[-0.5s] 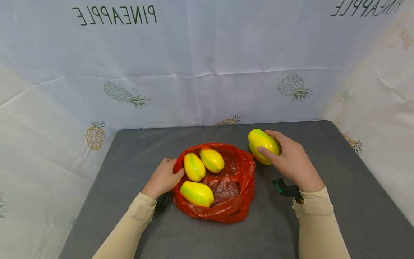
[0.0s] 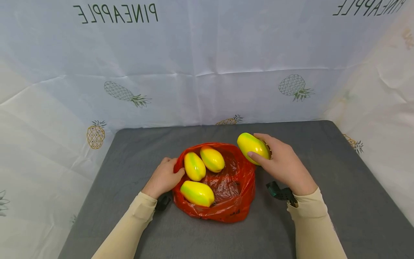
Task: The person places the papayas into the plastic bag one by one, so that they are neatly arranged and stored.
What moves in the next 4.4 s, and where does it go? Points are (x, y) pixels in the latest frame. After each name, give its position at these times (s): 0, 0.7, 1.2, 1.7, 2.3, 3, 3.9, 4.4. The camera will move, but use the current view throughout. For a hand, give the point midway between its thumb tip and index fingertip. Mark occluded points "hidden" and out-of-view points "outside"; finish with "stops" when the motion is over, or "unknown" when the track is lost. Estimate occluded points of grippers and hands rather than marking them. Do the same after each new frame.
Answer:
yellow-green papaya: (253, 148) (242, 153) (231, 160) (219, 172) (219, 182) (217, 184) (218, 184) (221, 186)
right hand: (253, 146) (241, 152) (229, 159) (215, 173) (215, 183) (215, 185) (215, 185) (240, 152)

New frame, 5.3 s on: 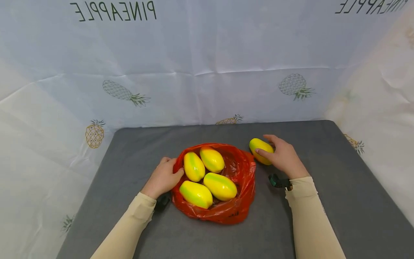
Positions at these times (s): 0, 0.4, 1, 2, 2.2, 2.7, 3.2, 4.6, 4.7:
yellow-green papaya: (262, 151) (262, 151) (261, 151) (261, 151) (261, 151) (261, 149) (262, 146) (250, 146) (248, 147)
right hand: (261, 143) (261, 146) (260, 147) (260, 147) (260, 147) (261, 146) (262, 142) (248, 144) (245, 145)

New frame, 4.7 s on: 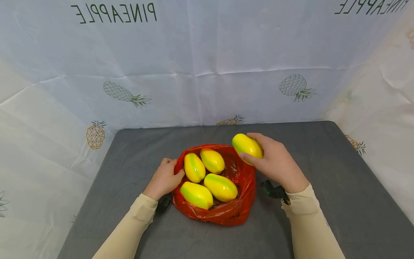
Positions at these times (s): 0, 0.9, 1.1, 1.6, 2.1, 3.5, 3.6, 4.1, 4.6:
yellow-green papaya: (248, 148) (236, 156) (234, 157) (233, 159) (234, 160) stops
right hand: (245, 146) (234, 156) (232, 156) (229, 159) (232, 160) (233, 163) (233, 163) (232, 160) (232, 160)

